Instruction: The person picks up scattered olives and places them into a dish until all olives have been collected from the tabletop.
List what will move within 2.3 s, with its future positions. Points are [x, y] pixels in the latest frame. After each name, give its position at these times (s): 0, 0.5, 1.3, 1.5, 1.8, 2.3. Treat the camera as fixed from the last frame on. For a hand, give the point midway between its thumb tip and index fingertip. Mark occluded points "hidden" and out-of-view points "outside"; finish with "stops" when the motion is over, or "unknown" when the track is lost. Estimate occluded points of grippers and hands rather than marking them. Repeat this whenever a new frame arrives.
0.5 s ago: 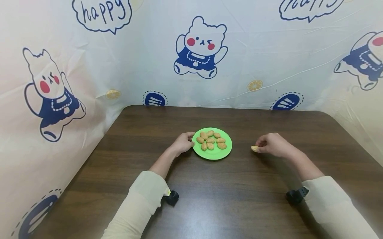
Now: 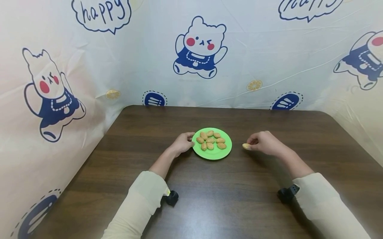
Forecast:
yellow-orange olive: [247, 146] [240, 145] [230, 145] [226, 145] [221, 146] [217, 149]
right hand: [243, 148] [235, 146] [224, 146] [220, 146] [216, 147] [211, 150]

